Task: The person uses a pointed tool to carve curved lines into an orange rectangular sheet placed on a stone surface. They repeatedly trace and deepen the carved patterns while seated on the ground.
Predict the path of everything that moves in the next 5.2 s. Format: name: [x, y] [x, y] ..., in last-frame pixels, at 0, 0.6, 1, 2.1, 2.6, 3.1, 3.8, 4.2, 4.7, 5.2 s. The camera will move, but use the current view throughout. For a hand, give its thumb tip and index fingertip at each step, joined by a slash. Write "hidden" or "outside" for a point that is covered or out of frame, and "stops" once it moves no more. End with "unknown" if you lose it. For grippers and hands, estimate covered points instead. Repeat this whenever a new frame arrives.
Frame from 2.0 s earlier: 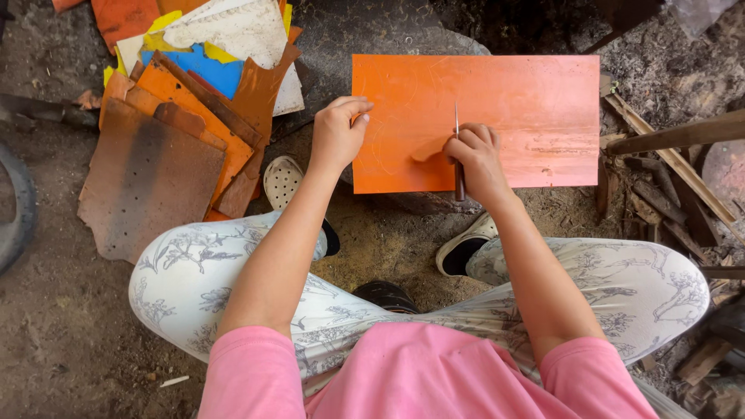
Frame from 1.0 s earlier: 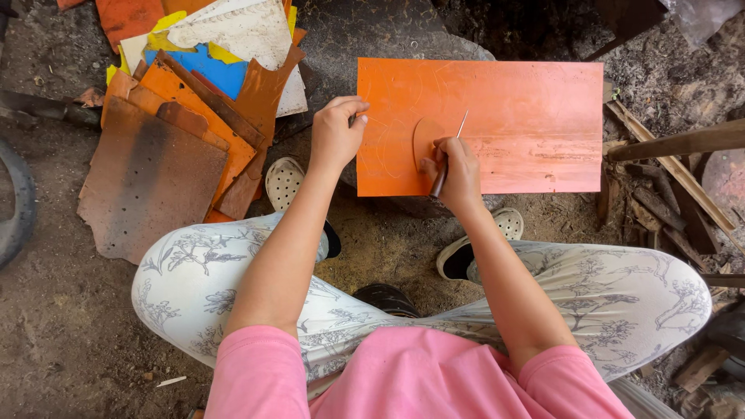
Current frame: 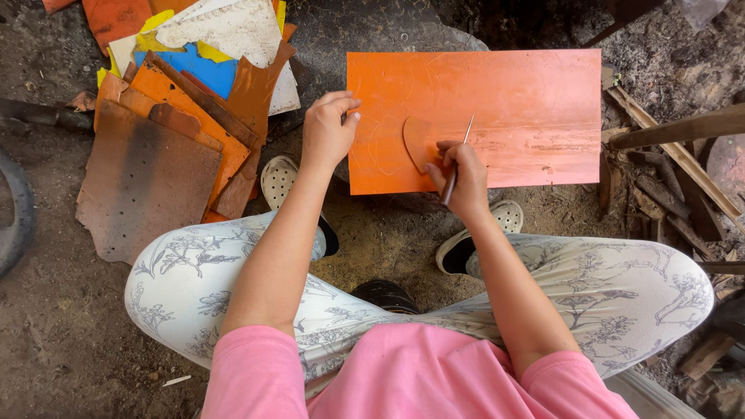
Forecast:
wooden-handled awl: [456, 166] [444, 170] [443, 170] [444, 172] [496, 149] [441, 172] [450, 169] [472, 132] [458, 104] [451, 97]
left hand: [355, 116]/[356, 103] [383, 127]/[385, 116] [369, 117]/[368, 100] [386, 144]/[402, 137] [384, 125]/[389, 110] [383, 138]/[386, 122] [405, 154]/[409, 137] [421, 177]/[418, 139] [415, 174]/[415, 140] [417, 165]/[415, 143]
right hand: [426, 163]/[449, 159] [420, 172]/[437, 167] [419, 171]/[437, 166] [421, 170]/[439, 168] [487, 129]/[480, 131] [421, 171]/[434, 160] [428, 161]/[439, 154] [457, 116]/[457, 114] [437, 106]/[441, 108] [427, 96]/[436, 102]

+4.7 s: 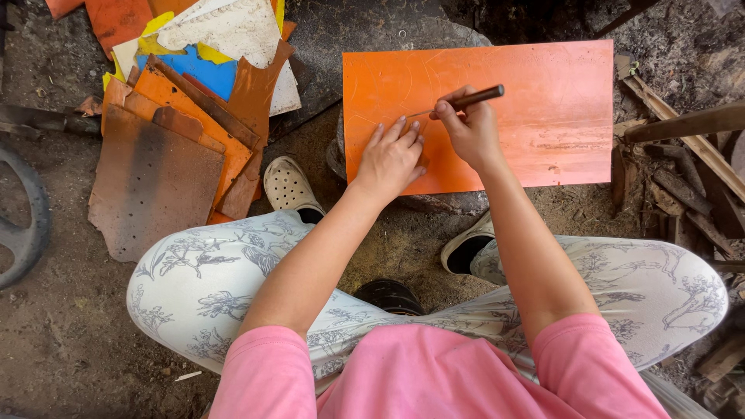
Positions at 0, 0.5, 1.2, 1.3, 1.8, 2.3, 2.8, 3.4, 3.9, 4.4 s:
wooden-handled awl: [461, 101] [454, 95] [454, 91] [461, 97] [463, 128] [458, 152] [468, 157] [478, 174] [468, 172] [467, 161]
small curved orange template: [412, 145] [411, 137] [408, 135] [409, 135] [409, 130] [411, 127] [410, 131] stops
left hand: [419, 173]/[418, 138] [421, 163]/[419, 141] [416, 170]/[414, 138] [417, 171]/[412, 140] [416, 167]/[415, 137] [416, 156]/[414, 141] [415, 155]/[416, 137] [417, 158]/[416, 138] stops
right hand: [440, 104]/[444, 105] [429, 93]/[439, 99] [432, 95]/[441, 104] [439, 98]/[447, 107] [443, 114]/[450, 124] [440, 136]/[445, 148] [447, 149]/[456, 158] [455, 163]/[461, 173] [444, 164]/[451, 172] [430, 168]/[441, 170]

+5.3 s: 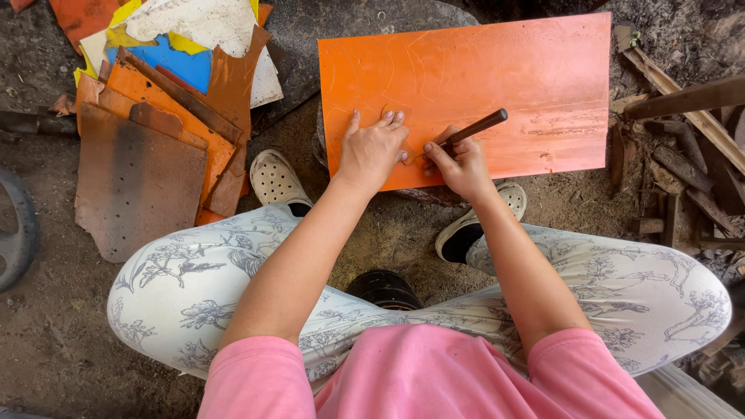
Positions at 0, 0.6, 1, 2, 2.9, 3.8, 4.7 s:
wooden-handled awl: [463, 134] [470, 131] [454, 134] [448, 181] [431, 187] [442, 172] [503, 151]
small curved orange template: [393, 121] [393, 120] [393, 119] [399, 120] [413, 141] [414, 145] [409, 119]
left hand: [401, 154]/[400, 135] [399, 153]/[397, 132] [401, 150]/[400, 130] [406, 147]/[404, 130] [400, 118]/[402, 119] [393, 123]/[399, 125] [422, 138]/[420, 135]
right hand: [428, 145]/[433, 150] [430, 136]/[433, 143] [418, 133]/[424, 136] [425, 157]/[434, 163] [416, 167]/[420, 163] [428, 161]/[432, 169] [468, 142]/[474, 148]

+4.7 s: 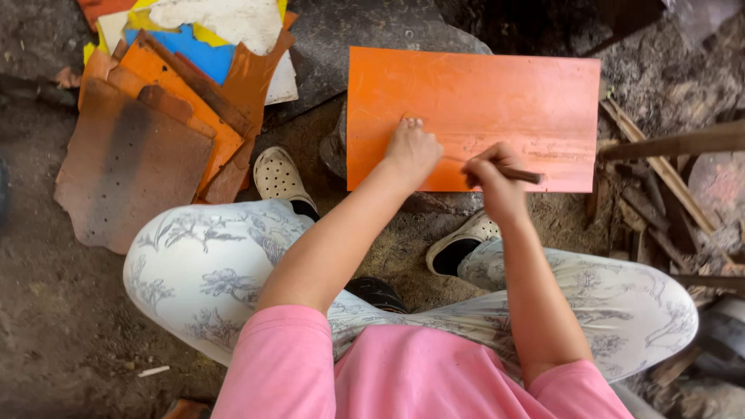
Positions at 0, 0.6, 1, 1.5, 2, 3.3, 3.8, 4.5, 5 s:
wooden-handled awl: [501, 170] [444, 99] [439, 104] [435, 93] [445, 80] [477, 108] [428, 157] [450, 167] [445, 168]
small curved orange template: [413, 134] [429, 135] [435, 145] [438, 145] [436, 145] [409, 137] [406, 132] [442, 141] [443, 141]
left hand: [424, 152]/[421, 149] [458, 157]/[451, 143] [466, 160]/[458, 150] [466, 165]/[461, 161] [453, 169]/[454, 158] [421, 160]/[420, 149] [368, 110]/[371, 98] [377, 121]/[378, 109] [370, 106]/[370, 96]
right hand: [469, 159]/[474, 165] [422, 121]/[438, 122] [424, 129]/[439, 125] [420, 115]/[438, 111] [422, 98]/[439, 101] [447, 108]/[459, 114] [405, 150]/[426, 143] [432, 163]/[454, 155] [435, 167]/[453, 159]

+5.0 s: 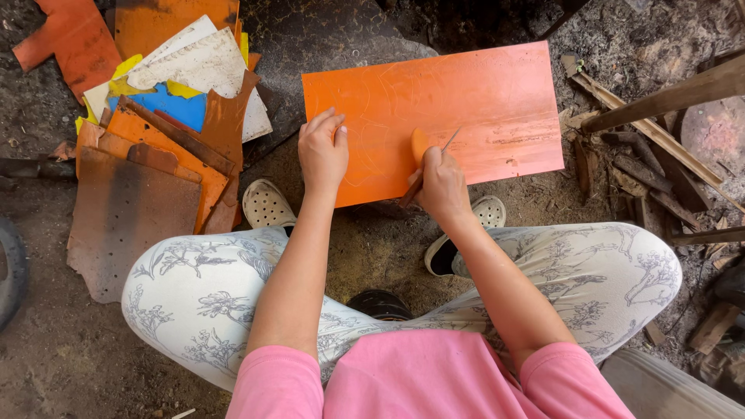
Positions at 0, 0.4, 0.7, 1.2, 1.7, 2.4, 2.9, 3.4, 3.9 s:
wooden-handled awl: [426, 172] [447, 163] [434, 165] [432, 158] [427, 170] [459, 160] [440, 164] [429, 174] [431, 178]
small curved orange template: [419, 147] [424, 147] [420, 144] [413, 146] [411, 149] [418, 168] [411, 146] [404, 148] [406, 150]
left hand: [342, 127]/[341, 117] [344, 131]/[343, 119] [355, 136]/[354, 125] [325, 125]/[323, 115] [337, 129]/[335, 115] [409, 186]/[416, 169] [411, 163]/[401, 141] [340, 148]/[319, 127] [328, 147]/[313, 122]
right hand: [417, 173]/[432, 162] [429, 160]/[447, 147] [413, 166]/[433, 141] [422, 151]/[434, 149] [409, 174]/[429, 160] [437, 166]/[454, 156] [421, 164]/[440, 146] [416, 174]/[424, 159] [415, 176]/[418, 153]

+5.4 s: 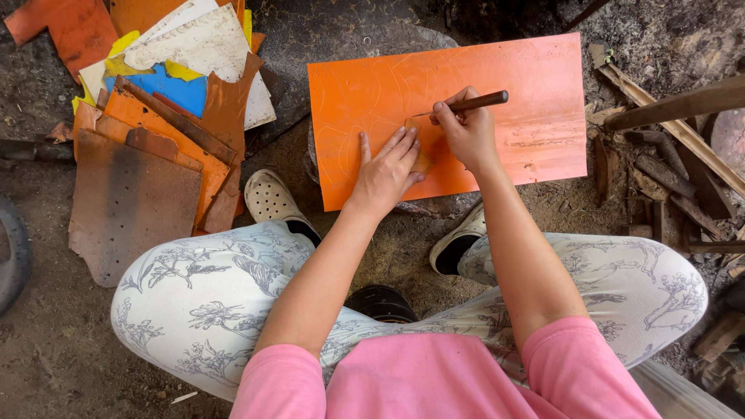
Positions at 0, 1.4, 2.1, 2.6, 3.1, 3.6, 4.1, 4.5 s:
wooden-handled awl: [463, 106] [446, 94] [470, 109] [460, 141] [481, 150] [471, 177] [477, 163] [485, 156]
left hand: [421, 179]/[416, 144] [421, 173]/[417, 139] [424, 173]/[420, 138] [420, 170]/[419, 136] stops
right hand: [438, 103]/[447, 109] [423, 95]/[436, 104] [445, 106]/[452, 115] [440, 132]/[444, 142] [458, 145]/[462, 155] [447, 169]/[448, 177] [448, 163]/[455, 170] [456, 154]/[461, 162]

